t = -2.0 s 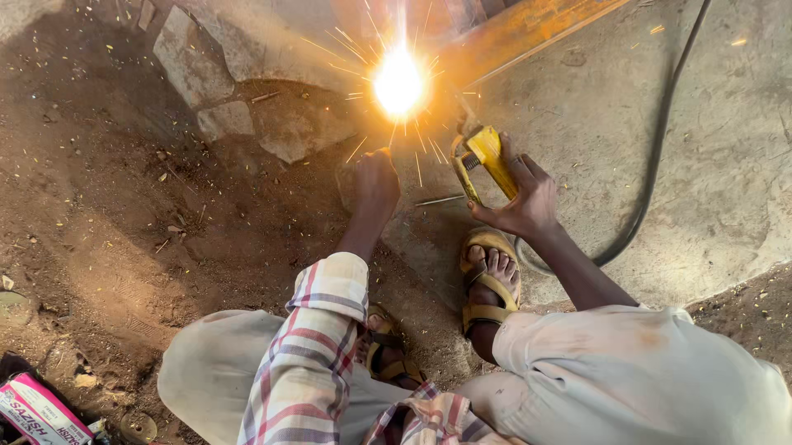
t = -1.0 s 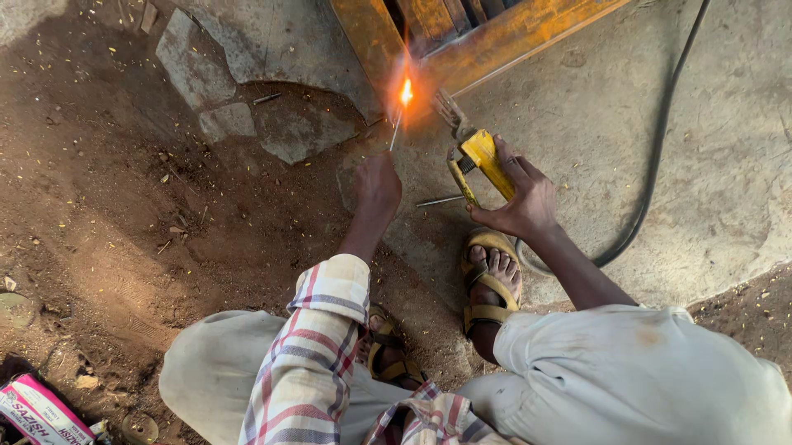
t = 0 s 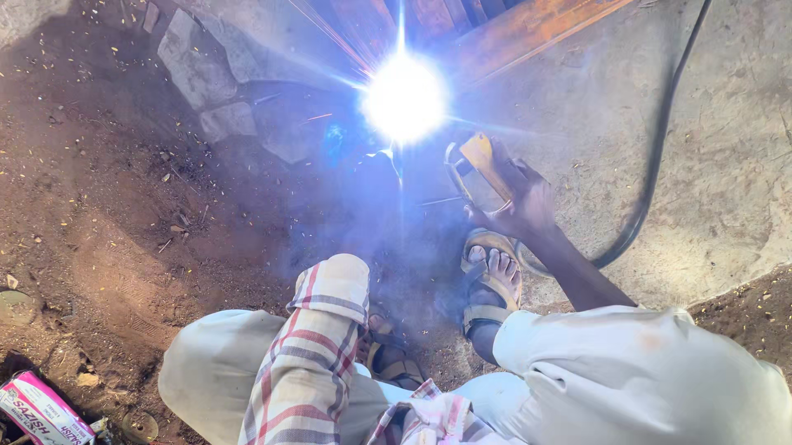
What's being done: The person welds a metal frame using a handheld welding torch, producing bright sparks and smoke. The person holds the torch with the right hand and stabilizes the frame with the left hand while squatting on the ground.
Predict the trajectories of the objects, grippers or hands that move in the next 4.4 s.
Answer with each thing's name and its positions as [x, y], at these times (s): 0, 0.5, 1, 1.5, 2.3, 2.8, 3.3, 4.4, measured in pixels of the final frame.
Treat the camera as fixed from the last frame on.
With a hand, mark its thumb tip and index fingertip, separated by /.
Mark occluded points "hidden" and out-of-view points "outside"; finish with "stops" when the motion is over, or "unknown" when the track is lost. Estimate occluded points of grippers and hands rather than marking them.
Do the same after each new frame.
yellow welding electrode holder: [476, 152] [481, 153] [474, 152] [474, 152] [473, 156] [474, 156] [472, 157] [462, 167]
thin metal filler rod: [391, 148] [391, 144] [392, 140] [396, 133] [390, 145] [395, 147] [394, 146] [334, 102]
left hand: [385, 162]/[385, 160] [387, 161]/[387, 160] [385, 161]/[389, 166] [388, 163]/[389, 162] [383, 167]/[383, 165] [385, 166]/[389, 166] [386, 166]/[388, 166] [318, 128]/[312, 125]
right hand: [469, 208]/[498, 136] [470, 209]/[498, 137] [468, 210]/[497, 136] [469, 209]/[497, 136] [469, 215]/[495, 141] [467, 214]/[497, 141] [471, 216]/[495, 142] [467, 221]/[480, 151]

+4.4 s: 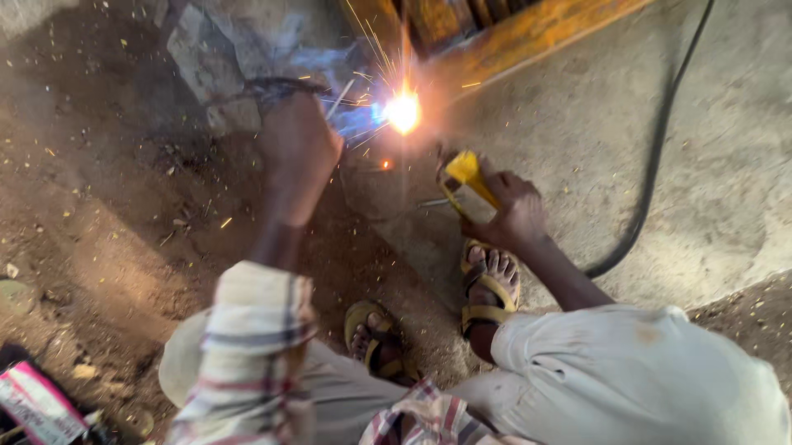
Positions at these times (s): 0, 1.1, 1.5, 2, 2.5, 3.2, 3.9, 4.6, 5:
yellow welding electrode holder: [464, 171] [488, 112] [487, 110] [489, 104] stops
thin metal filler rod: [339, 100] [334, 172] [334, 174] [339, 187] [344, 199] [340, 198] stops
left hand: [322, 125]/[315, 122] [323, 171]/[325, 173] [321, 174]/[326, 175] [321, 173]/[324, 174] [319, 178]/[321, 180] [317, 183]/[321, 179] [324, 186]/[322, 178] [322, 192]/[322, 183] [320, 191]/[321, 183]
right hand: [467, 224]/[482, 155] [480, 171]/[513, 103] [480, 172]/[514, 101] [481, 168]/[515, 98] [482, 168]/[518, 96] [483, 167]/[517, 94] [476, 153]/[498, 100] [478, 167]/[506, 100] [479, 164]/[507, 99]

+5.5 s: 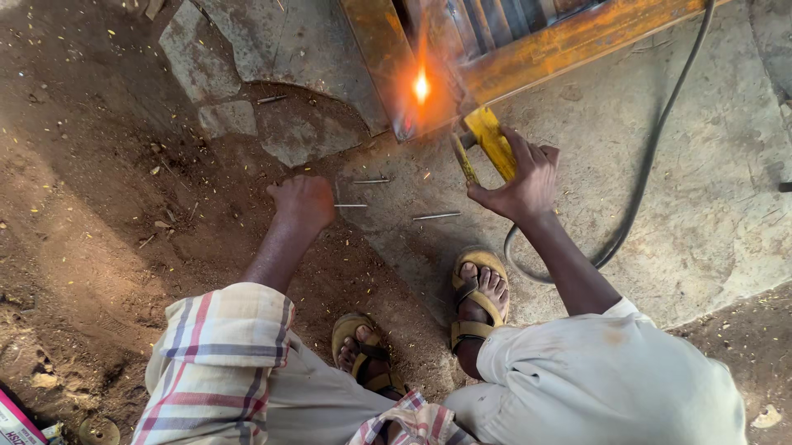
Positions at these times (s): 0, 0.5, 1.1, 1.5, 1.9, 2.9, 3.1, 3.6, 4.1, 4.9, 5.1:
yellow welding electrode holder: [481, 126] [476, 129] [481, 130] [478, 130] [475, 126] [478, 133] [467, 130] [472, 134] [476, 134] [467, 136] [469, 135]
left hand: [319, 200]/[314, 200] [322, 208]/[318, 198] [319, 209]/[321, 204] [322, 209]/[318, 200] [320, 203]/[320, 203] [323, 201]/[317, 190] [329, 203]/[316, 179] [327, 196]/[310, 169] stops
right hand: [475, 183]/[503, 125] [470, 185]/[495, 128] [469, 185]/[498, 122] [471, 187]/[497, 129] [468, 180]/[495, 122] [470, 189]/[495, 127] [469, 190]/[490, 128] stops

